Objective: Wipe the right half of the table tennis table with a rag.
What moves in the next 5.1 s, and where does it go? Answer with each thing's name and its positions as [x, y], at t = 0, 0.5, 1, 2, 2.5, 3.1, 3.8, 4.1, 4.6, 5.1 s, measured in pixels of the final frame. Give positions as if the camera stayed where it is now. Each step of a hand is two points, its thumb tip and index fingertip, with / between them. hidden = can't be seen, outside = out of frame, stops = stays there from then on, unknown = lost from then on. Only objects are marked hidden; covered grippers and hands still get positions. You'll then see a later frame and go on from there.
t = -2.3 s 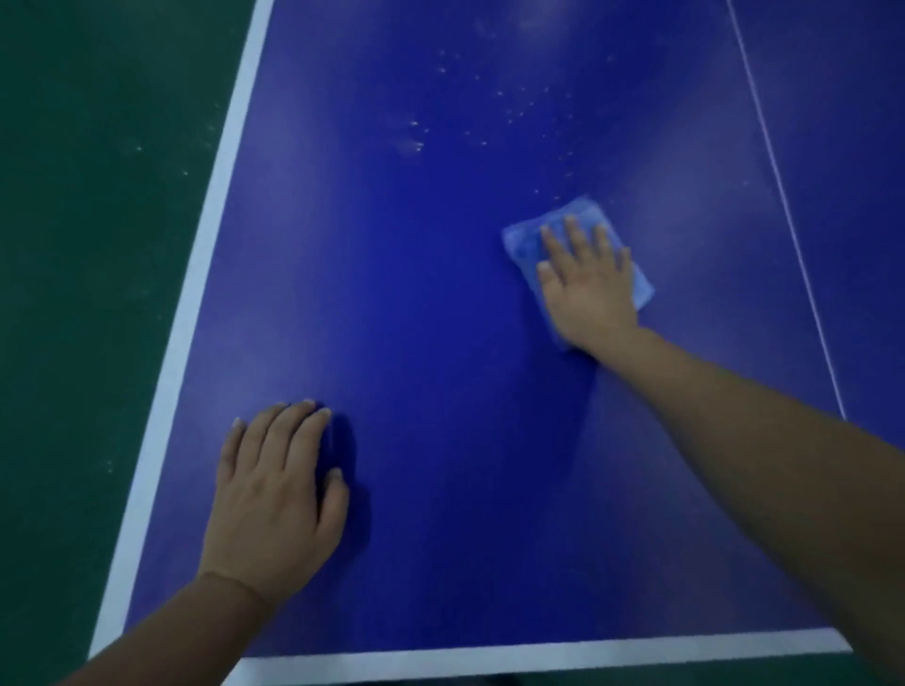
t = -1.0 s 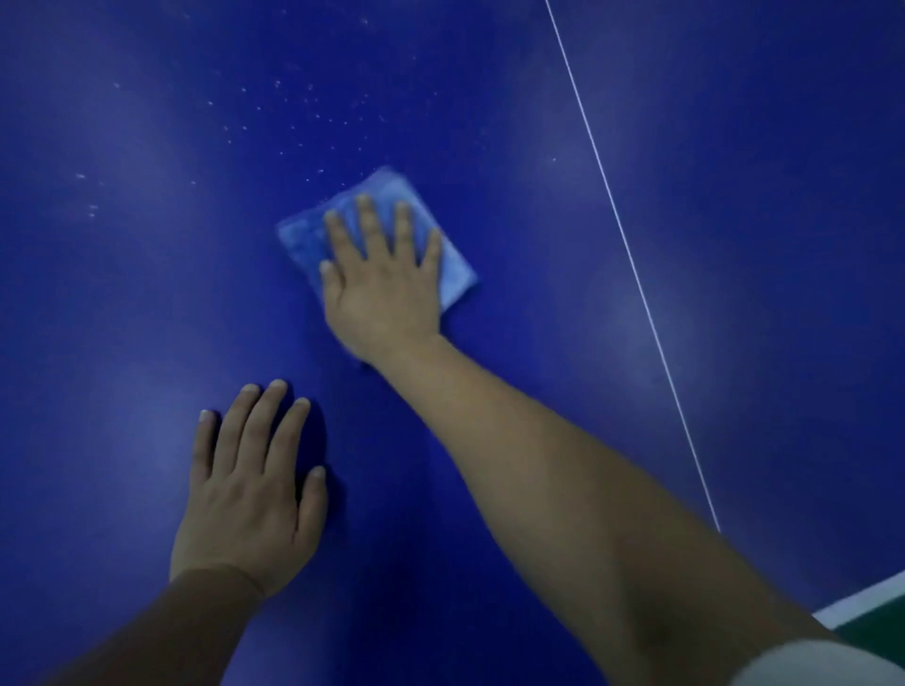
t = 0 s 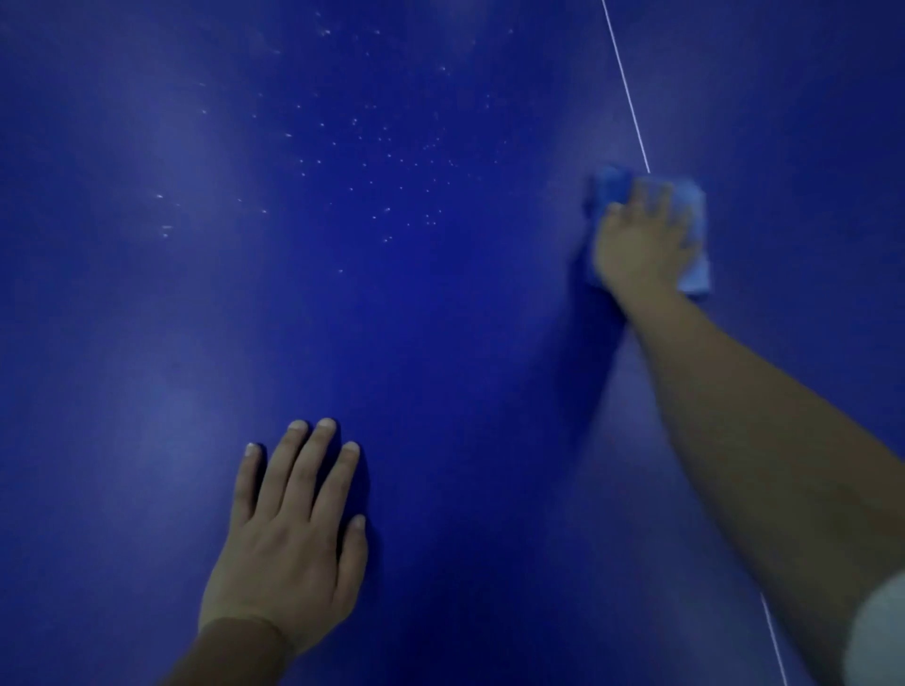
blue cleaning rag: [648, 233] [678, 246] [478, 240] [210, 225] [234, 209] [56, 223] [203, 242] [70, 239] [146, 309] [356, 209]
left hand: [353, 519]/[340, 452] [356, 517]/[344, 453] [354, 517]/[345, 451] outside outside outside outside outside outside [27, 292]/[93, 253]
right hand: [616, 208]/[644, 185] [655, 220]/[686, 205] [446, 231]/[457, 188] [152, 209]/[200, 167] [197, 200]/[238, 161] [2, 235]/[21, 179] [166, 247]/[182, 202] [6, 243]/[40, 189] [96, 295]/[154, 253] [324, 171]/[381, 161]

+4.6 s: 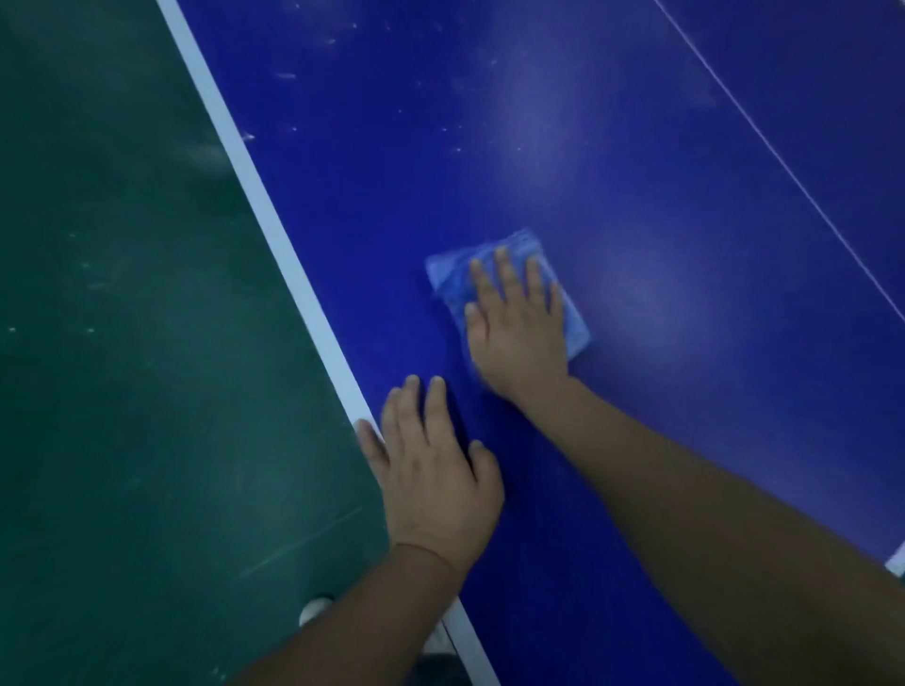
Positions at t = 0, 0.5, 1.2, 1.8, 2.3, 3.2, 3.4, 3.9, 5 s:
blue cleaning rag: [509, 306] [583, 191] [542, 183] [691, 193] [723, 172] [620, 84] [754, 96] [725, 80] [545, 90]
left hand: [474, 440]/[434, 380] [447, 317]/[442, 282] [445, 316]/[440, 282] [568, 204]/[565, 179] [565, 213]/[564, 195] [561, 219]/[560, 199] [562, 222]/[561, 201] [560, 224]/[563, 201] [486, 217]/[495, 193]
right hand: [477, 306]/[486, 266] [556, 169]/[585, 150] [521, 178]/[526, 146] [672, 174]/[690, 155] [716, 148]/[724, 139] [610, 79]/[604, 59] [740, 77]/[754, 70] [712, 57]/[727, 49] [514, 74]/[531, 50]

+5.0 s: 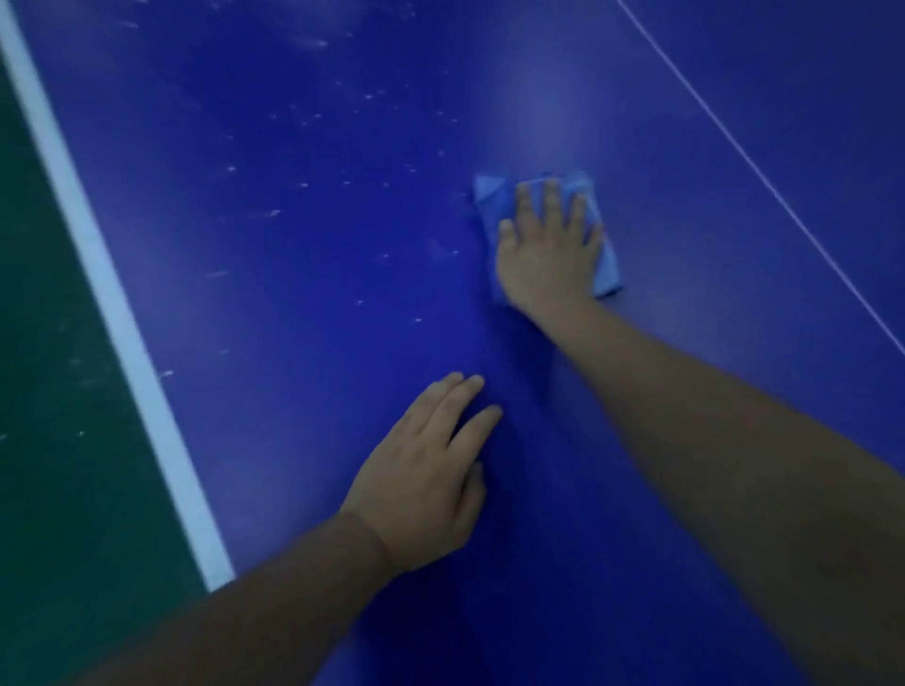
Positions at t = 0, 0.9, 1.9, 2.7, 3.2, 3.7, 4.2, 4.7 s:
blue cleaning rag: [546, 238] [485, 255] [338, 221] [443, 190] [246, 178] [134, 187] [147, 187] [137, 163]
left hand: [467, 463]/[480, 410] [318, 568]/[311, 496] [316, 568]/[311, 498] [240, 333]/[228, 292] [239, 333]/[232, 298] [241, 335]/[234, 297] [248, 342]/[239, 302] [231, 341]/[230, 295]
right hand: [505, 225]/[526, 187] [449, 235]/[478, 199] [291, 212]/[310, 167] [416, 176]/[428, 138] [212, 185]/[205, 151] [100, 220]/[71, 183] [124, 217]/[98, 194] [121, 188]/[93, 164]

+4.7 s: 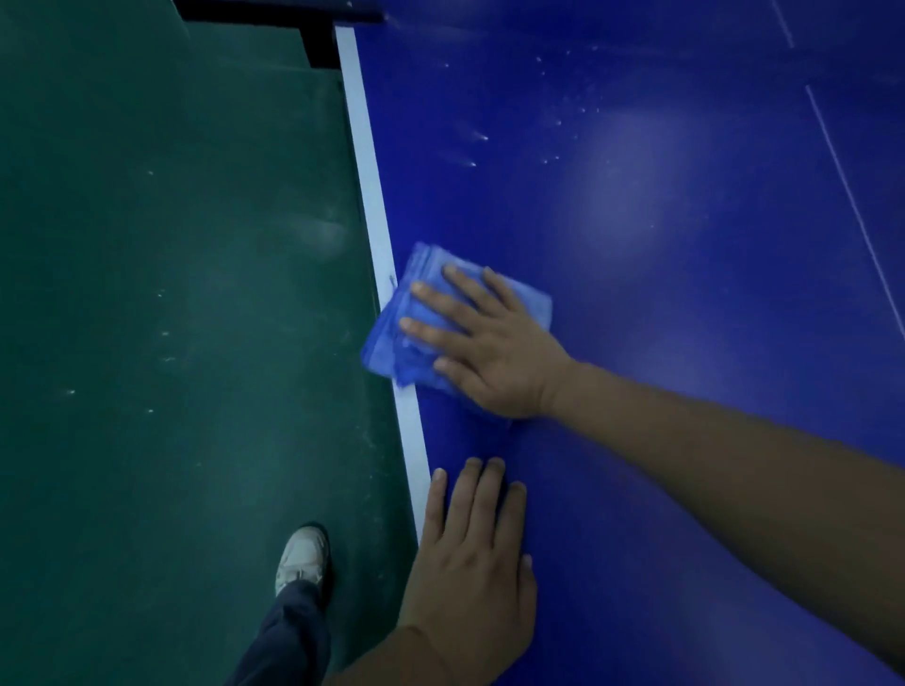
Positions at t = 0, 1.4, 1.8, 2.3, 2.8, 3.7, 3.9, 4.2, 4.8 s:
blue cleaning rag: [458, 327] [526, 186] [425, 182] [392, 132] [417, 74] [420, 69] [456, 68] [319, 77] [326, 58]
left hand: [518, 556]/[508, 488] [490, 374]/[476, 322] [487, 375]/[474, 324] [482, 379]/[472, 329] [412, 173]/[375, 130] [412, 173]/[376, 137] [412, 175]/[378, 137] [412, 177]/[383, 142] [413, 175]/[379, 148]
right hand: [439, 351]/[411, 309] [500, 179]/[501, 139] [385, 195]/[376, 157] [348, 140]/[336, 109] [382, 71]/[383, 36] [378, 56]/[397, 42] [421, 45]/[434, 36] [263, 43]/[247, 36] [303, 47]/[280, 28]

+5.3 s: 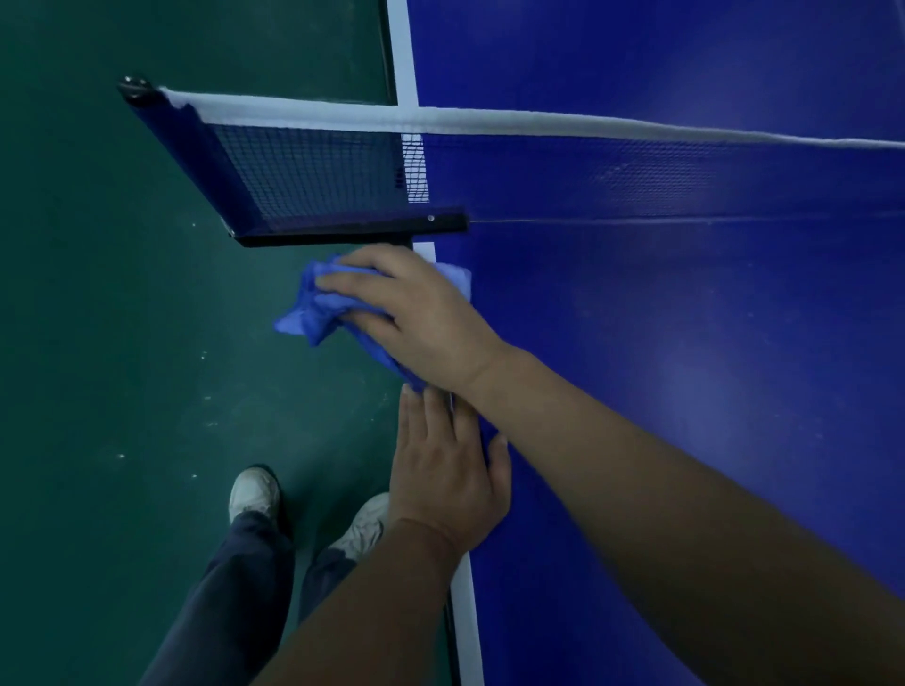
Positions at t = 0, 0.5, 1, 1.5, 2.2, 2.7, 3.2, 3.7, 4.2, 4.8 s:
blue cleaning rag: [379, 310] [597, 272] [529, 300] [489, 300] [502, 297] [412, 294] [522, 299] [561, 332] [695, 364] [874, 492]
left hand: [494, 430]/[455, 374] [493, 427]/[455, 369] [492, 427]/[452, 370] [493, 428]/[453, 371] [494, 427]/[456, 373] [504, 424]/[478, 386] [493, 426]/[452, 372] [496, 432]/[451, 370] [620, 325]/[612, 268] [615, 325]/[610, 286]
right hand: [364, 307]/[342, 279] [568, 248]/[591, 206] [486, 297]/[491, 247] [449, 290]/[460, 265] [469, 277]/[473, 238] [372, 286]/[368, 259] [490, 295]/[491, 258] [520, 332]/[524, 285] [663, 346]/[675, 307] [859, 455]/[876, 456]

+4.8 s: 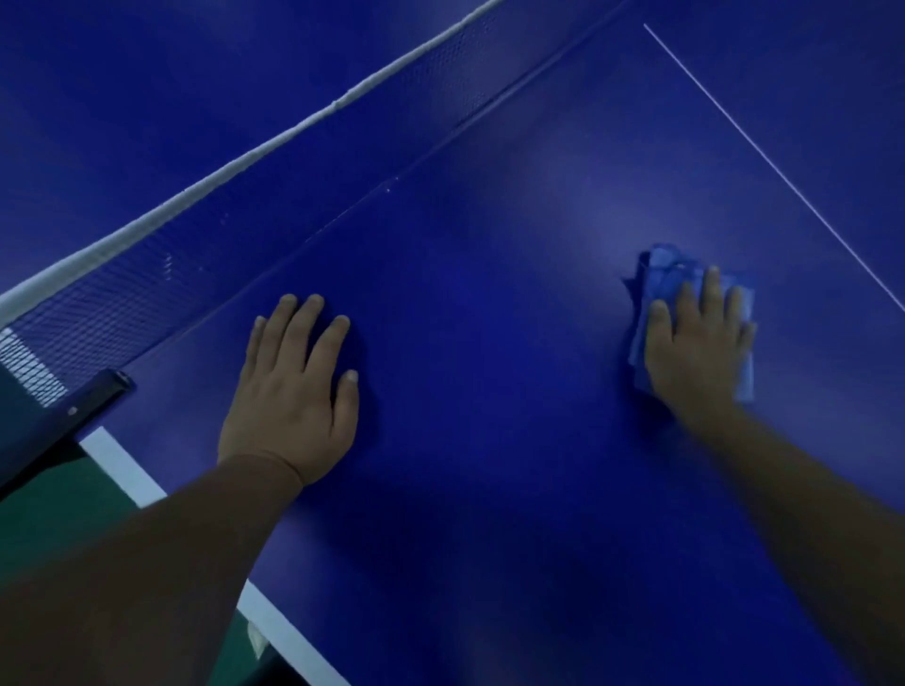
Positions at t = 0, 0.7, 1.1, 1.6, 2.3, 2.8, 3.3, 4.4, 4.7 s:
blue cleaning rag: [693, 325] [511, 177] [650, 187] [573, 229] [607, 114] [576, 87] [670, 119] [772, 252] [682, 304]
left hand: [345, 367]/[333, 321] [346, 369]/[331, 322] [349, 370]/[333, 321] [416, 284]/[412, 243] [470, 234]/[476, 195] [465, 240]/[472, 204] [463, 241]/[471, 205] [468, 232]/[469, 194] [469, 233]/[471, 193]
right hand: [658, 306]/[684, 285] [462, 159]/[487, 118] [620, 158]/[657, 135] [527, 201]/[552, 169] [569, 97]/[580, 68] [534, 53]/[545, 43] [649, 78]/[682, 66] [744, 212]/[772, 201] [648, 273]/[673, 252]

